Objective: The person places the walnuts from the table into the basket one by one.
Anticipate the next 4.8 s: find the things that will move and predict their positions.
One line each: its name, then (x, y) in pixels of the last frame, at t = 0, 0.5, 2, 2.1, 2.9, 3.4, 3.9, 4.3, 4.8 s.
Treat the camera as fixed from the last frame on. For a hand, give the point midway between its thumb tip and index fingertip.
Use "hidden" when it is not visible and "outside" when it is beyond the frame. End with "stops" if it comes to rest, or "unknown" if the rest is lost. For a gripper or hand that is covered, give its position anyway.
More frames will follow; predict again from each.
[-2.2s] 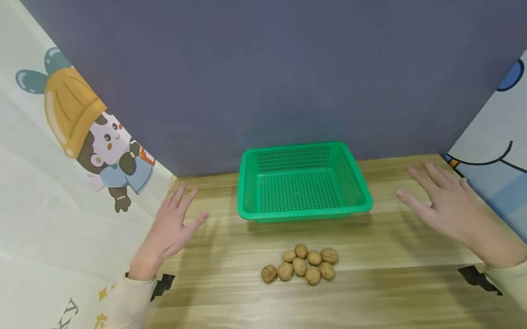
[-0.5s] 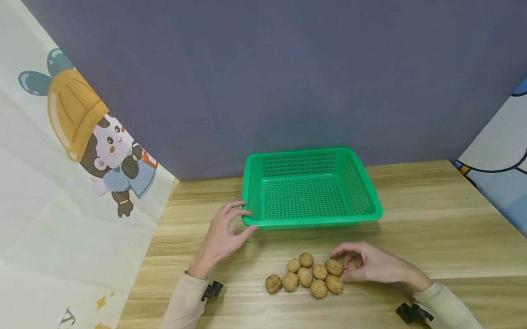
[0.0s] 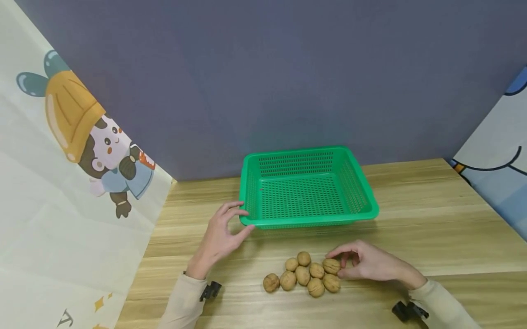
brown walnut: (332, 266) (336, 261) (318, 171) (314, 167) (306, 176) (304, 184) stops
right hand: (336, 269) (341, 264) (320, 173) (317, 167) (308, 175) (306, 183) (307, 176) (305, 176) (322, 238)

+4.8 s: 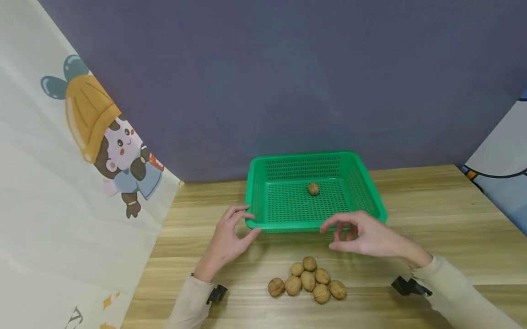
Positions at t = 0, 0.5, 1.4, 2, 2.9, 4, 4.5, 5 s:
brown walnut: (338, 290) (338, 290) (338, 289) (344, 279) (333, 199) (303, 171) (302, 178) (302, 186)
right hand: (329, 241) (337, 279) (342, 290) (347, 281) (335, 201) (305, 170) (304, 178) (304, 184)

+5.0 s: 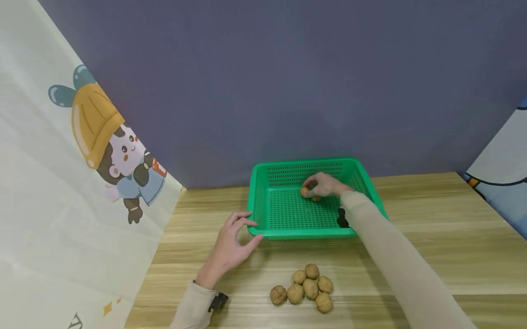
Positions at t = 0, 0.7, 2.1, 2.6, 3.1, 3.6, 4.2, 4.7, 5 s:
brown walnut: (325, 284) (325, 284) (325, 284) (327, 289) (327, 291) (329, 287) (328, 241) (306, 182) (296, 171)
right hand: (306, 190) (300, 176) (324, 299) (329, 296) (331, 297) (334, 290) (333, 242) (311, 182) (300, 172)

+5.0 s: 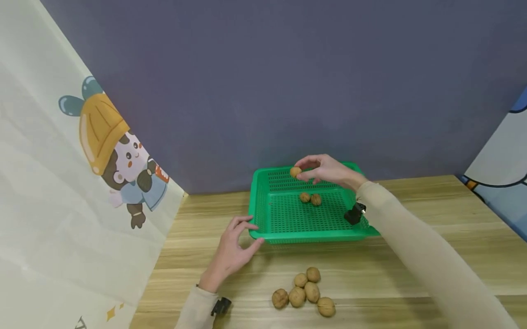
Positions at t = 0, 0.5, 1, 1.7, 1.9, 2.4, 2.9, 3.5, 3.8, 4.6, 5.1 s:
brown walnut: (296, 172) (296, 189) (296, 194) (295, 196) (290, 202) stops
brown walnut: (326, 307) (326, 307) (326, 307) (326, 307) (326, 307) (326, 307) (326, 307) (326, 307) (325, 313) (325, 312) (329, 242)
right hand: (300, 173) (298, 189) (298, 195) (297, 196) (296, 196) (297, 190) (307, 231) (325, 308) (327, 314) (330, 315) (335, 246)

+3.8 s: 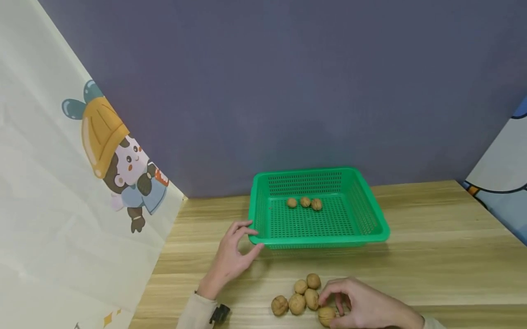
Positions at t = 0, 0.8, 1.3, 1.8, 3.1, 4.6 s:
brown walnut: (327, 316) (327, 315) (331, 244) (311, 178) (312, 195) hidden
right hand: (329, 317) (332, 318) (336, 248) (315, 179) (315, 193) (305, 215)

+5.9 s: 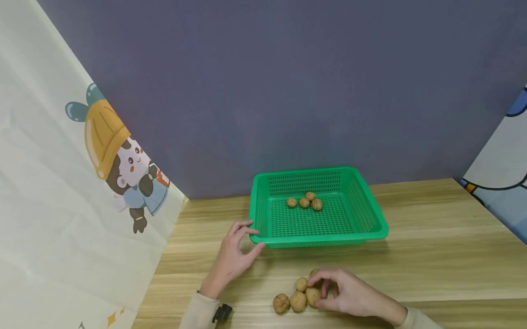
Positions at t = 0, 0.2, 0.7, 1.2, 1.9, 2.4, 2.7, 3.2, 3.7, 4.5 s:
brown walnut: (313, 297) (313, 297) (315, 301) (318, 280) (313, 189) (303, 173) (302, 178) (299, 188) (300, 191) (298, 196)
right hand: (315, 300) (314, 301) (315, 306) (321, 283) (317, 191) (305, 173) (304, 178) (299, 186) (300, 189) (305, 188)

